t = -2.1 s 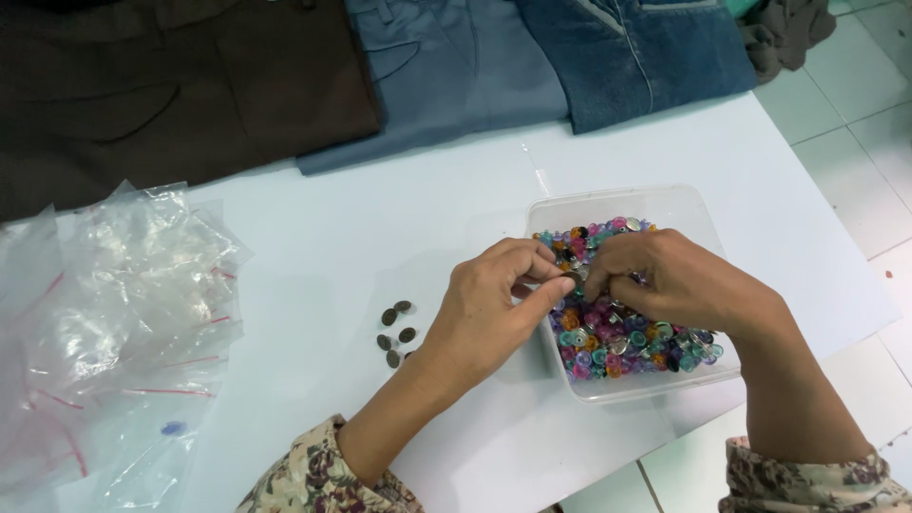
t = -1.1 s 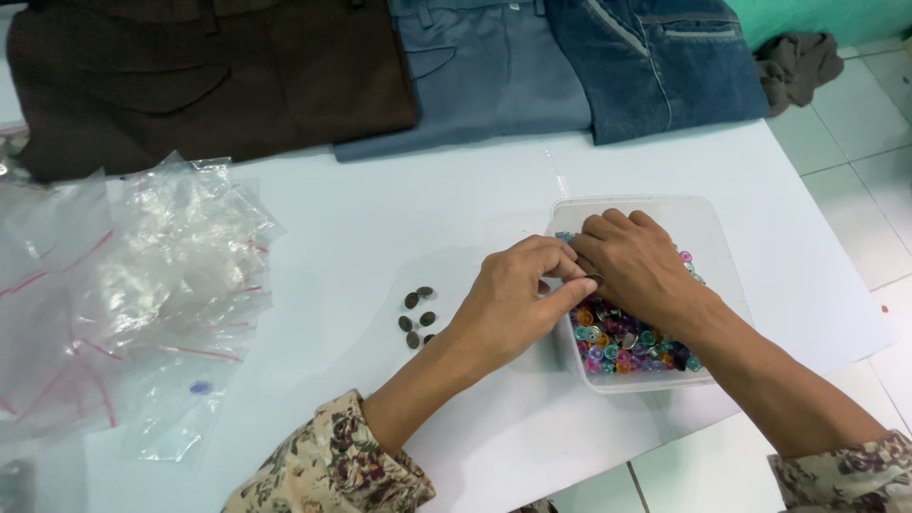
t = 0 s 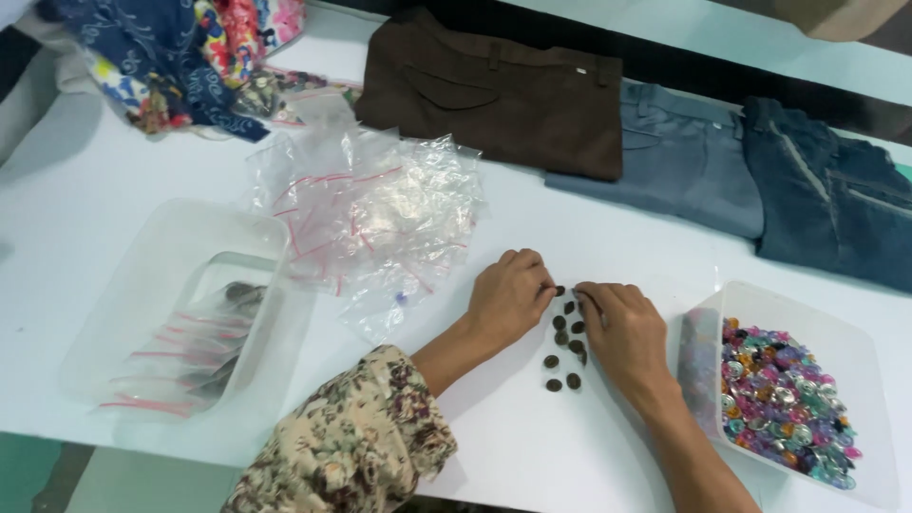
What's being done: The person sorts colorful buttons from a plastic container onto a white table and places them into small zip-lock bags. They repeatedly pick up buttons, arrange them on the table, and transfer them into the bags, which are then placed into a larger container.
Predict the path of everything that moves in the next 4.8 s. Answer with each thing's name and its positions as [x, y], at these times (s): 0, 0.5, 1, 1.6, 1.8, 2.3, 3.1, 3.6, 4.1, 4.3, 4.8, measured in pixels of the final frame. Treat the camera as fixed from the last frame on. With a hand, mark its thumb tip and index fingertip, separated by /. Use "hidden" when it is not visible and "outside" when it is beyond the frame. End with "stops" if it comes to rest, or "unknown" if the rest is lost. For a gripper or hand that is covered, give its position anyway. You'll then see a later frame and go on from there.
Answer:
small clear zip-lock bag with red seal: hidden hidden [309, 123] [349, 132] [439, 221] [558, 266] [550, 305] [552, 298] [538, 303] [536, 309] [530, 289]
left hand: [549, 291]/[545, 292] [445, 225]/[445, 210] [373, 219]/[374, 209] [379, 211]/[366, 200] [432, 232]/[375, 179] [553, 259]/[540, 258] [548, 307]/[542, 302] [545, 300]/[541, 294] [559, 340]/[559, 264] [560, 344]/[562, 286] [544, 321]/[546, 265]
right hand: [585, 296]/[582, 289] [491, 267]/[483, 253] [363, 177]/[358, 151] [390, 173]/[379, 139] [479, 260]/[463, 222] [598, 277]/[593, 256] [559, 306]/[560, 294] [566, 305]/[565, 297] [564, 320]/[561, 318] [564, 330]/[559, 331] [608, 298]/[588, 281]

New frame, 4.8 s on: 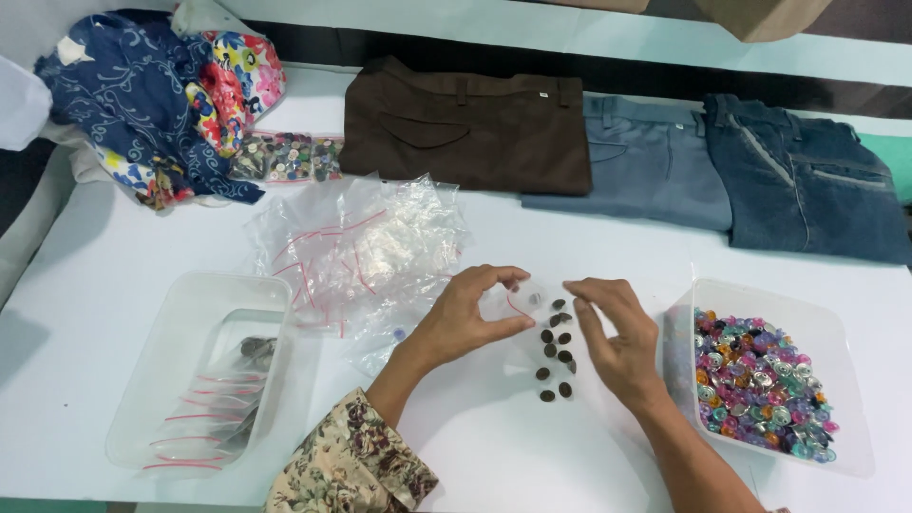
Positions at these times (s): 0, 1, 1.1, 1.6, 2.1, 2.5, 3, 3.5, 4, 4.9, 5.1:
dark round metal button: [534, 299] [558, 290] [556, 294] [548, 304] hidden hidden hidden hidden hidden hidden hidden
dark round metal button: [559, 304] [577, 298] [576, 302] [564, 309] hidden hidden hidden hidden hidden hidden hidden
dark round metal button: [554, 321] [554, 321] [554, 321] [554, 321] [554, 321] [550, 319] [548, 305] [540, 307] hidden hidden hidden
dark round metal button: [547, 336] [547, 336] [547, 336] [547, 336] [547, 336] [547, 336] [547, 336] [547, 336] [547, 336] [559, 311] [543, 311]
dark round metal button: [550, 351] [550, 351] [550, 351] [550, 351] [550, 351] [550, 351] [550, 351] [550, 351] [550, 351] [567, 315] [561, 313]
right hand: [585, 300]/[564, 288] [558, 295]/[555, 280] [560, 298]/[556, 283] [550, 306]/[545, 284] [568, 307]/[567, 294] [553, 319]/[550, 314] [560, 303]/[553, 293] [561, 306]/[551, 296] [541, 346]/[539, 320] [563, 314]/[559, 301] [559, 317]/[555, 300]

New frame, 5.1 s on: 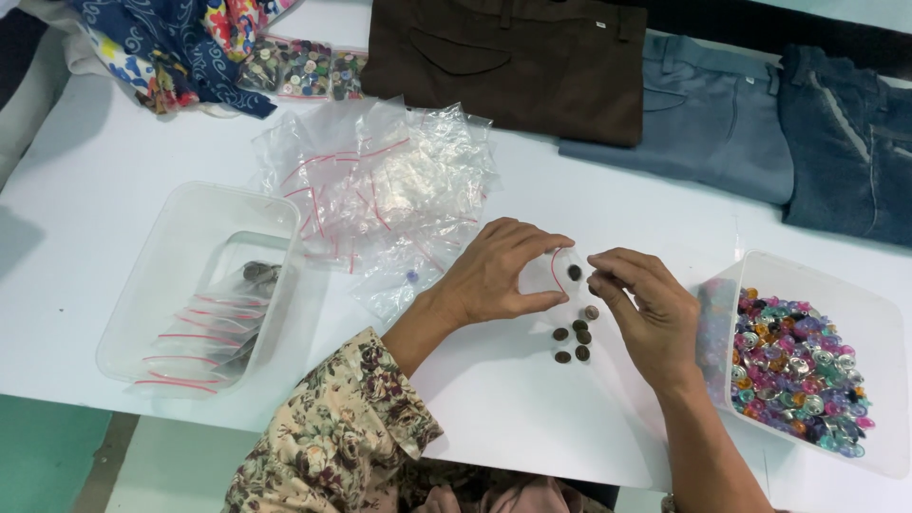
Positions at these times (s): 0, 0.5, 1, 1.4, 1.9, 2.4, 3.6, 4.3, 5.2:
small clear zip-lock bag with red seal: [546, 272] [544, 271] [536, 260] [544, 269] [537, 260] [530, 250] [553, 276] [531, 246] [556, 286]
dark round metal button: [590, 312] [590, 312] [595, 291] [598, 275] [584, 276] hidden hidden hidden hidden
dark round metal button: [584, 336] [584, 336] [584, 336] [584, 336] [584, 336] [584, 336] [604, 269] hidden hidden
dark round metal button: [560, 333] [560, 333] [560, 333] [560, 333] [560, 333] [560, 333] [618, 275] hidden hidden
dark round metal button: [581, 352] [581, 352] [581, 352] [581, 352] [581, 352] [581, 352] [581, 352] hidden [595, 291]
dark round metal button: [561, 356] [561, 356] [561, 356] [561, 356] [561, 356] [561, 356] [561, 356] [551, 353] [605, 295]
right hand: [595, 280]/[593, 261] [615, 269]/[610, 255] [569, 326]/[562, 316] [604, 287]/[600, 272] [591, 287]/[588, 271] [587, 303]/[585, 281] [607, 279]/[612, 256] [555, 350]/[563, 312] [595, 299]/[598, 286]

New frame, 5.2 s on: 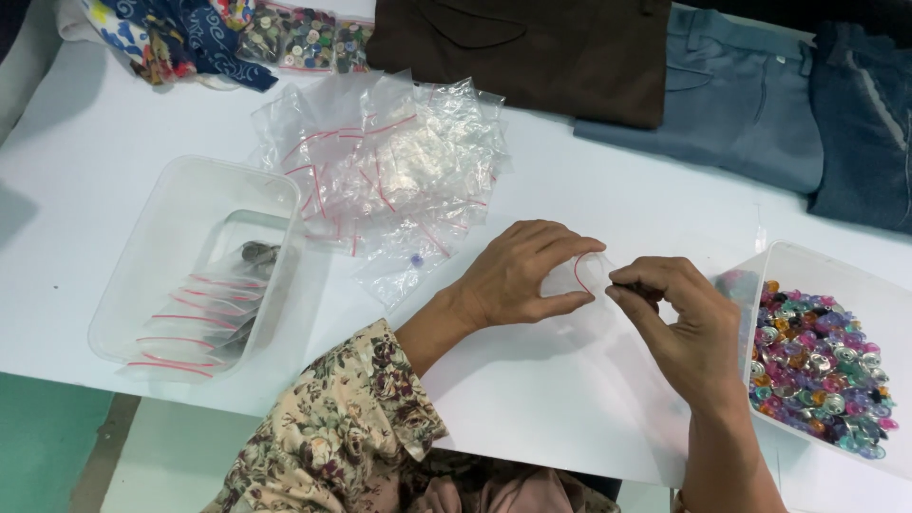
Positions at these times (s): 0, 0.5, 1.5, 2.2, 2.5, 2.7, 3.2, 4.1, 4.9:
small clear zip-lock bag with red seal: [569, 276] [572, 280] [619, 246] [612, 230] [619, 243] [609, 241] [601, 255] [612, 242] [624, 238]
left hand: [590, 298]/[599, 245] [594, 305]/[601, 249] [586, 269]/[583, 228] [584, 255]/[580, 245] [580, 266]/[582, 251] [571, 261]/[578, 237] [577, 258]/[575, 255] [582, 259]/[582, 256] [585, 281]/[581, 269]
right hand: [611, 291]/[615, 278] [617, 284]/[610, 285] [608, 260]/[605, 251] [603, 261]/[604, 249] [598, 270]/[604, 249] [603, 264]/[605, 250] [593, 261]/[595, 259] [598, 260]/[601, 258] [610, 253]/[607, 249]

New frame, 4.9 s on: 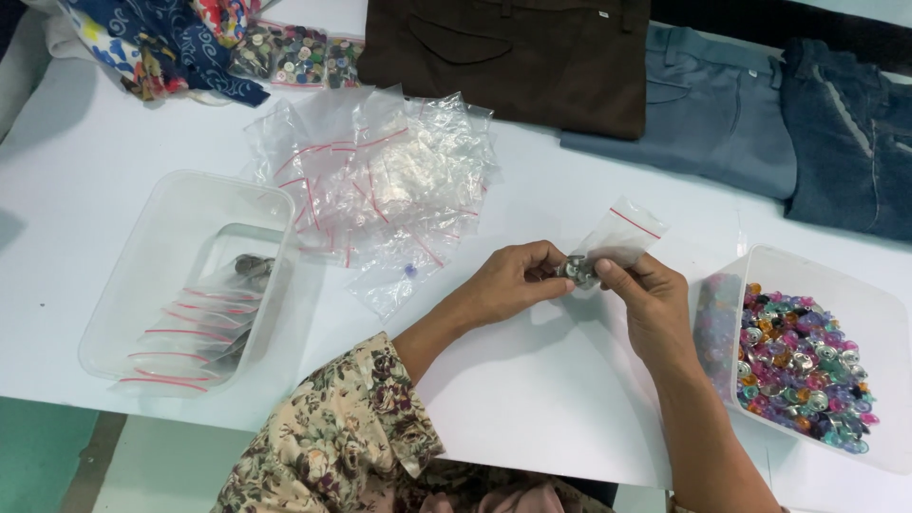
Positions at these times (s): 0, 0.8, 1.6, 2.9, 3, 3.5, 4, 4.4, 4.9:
small clear zip-lock bag with red seal: [610, 247] [601, 245] [593, 254] [595, 263] [590, 264] [592, 264] [591, 265] [578, 266] [570, 271]
left hand: [573, 289]/[569, 278] [579, 271]/[578, 251] [568, 271]/[562, 267] [574, 286]/[571, 276] [578, 290]/[574, 278] [578, 287]/[572, 282] [582, 292]/[570, 284] [568, 259]/[561, 255] [574, 272]/[573, 260]
right hand: [597, 261]/[594, 258] [601, 262]/[597, 282] [594, 263]/[591, 272] [601, 261]/[592, 273] [596, 264]/[589, 277] [579, 275]/[579, 277] [609, 259]/[603, 272] [572, 293]/[583, 293] [599, 272]/[598, 266]

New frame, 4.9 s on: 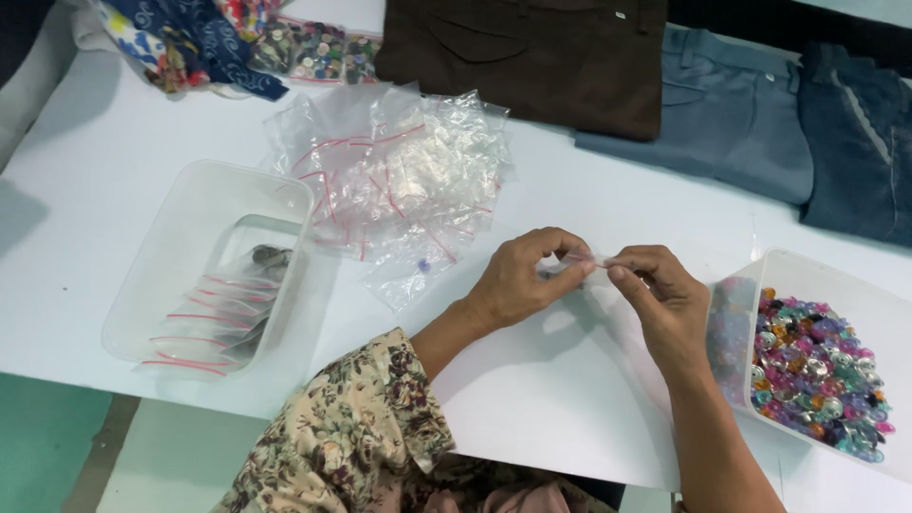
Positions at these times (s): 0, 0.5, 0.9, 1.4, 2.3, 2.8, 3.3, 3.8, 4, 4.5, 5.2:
small clear zip-lock bag with red seal: [584, 268] [549, 274] [455, 292] [212, 187] hidden hidden hidden hidden hidden hidden hidden
shiny silver button: hidden hidden hidden hidden hidden hidden hidden hidden hidden [793, 347] [585, 284]
shiny silver button: hidden hidden hidden hidden hidden hidden hidden hidden hidden [811, 362] [604, 291]
left hand: [589, 269]/[588, 258] [542, 269]/[550, 226] [225, 326]/[263, 268] [259, 294]/[268, 267] [294, 322]/[316, 278] [651, 404]/[668, 392] [737, 338]/[747, 354] [745, 334]/[749, 338] [756, 329]/[763, 333] [780, 365]/[819, 344] [581, 286]/[615, 250]
right hand: [613, 270]/[612, 264] [589, 270]/[590, 263] [495, 275]/[492, 261] [254, 171]/[240, 154] [361, 285]/[339, 266] [787, 434]/[767, 401] [884, 407]/[866, 376] [779, 365]/[771, 352] [792, 365]/[792, 351] [808, 378]/[829, 369] [609, 297]/[609, 290]

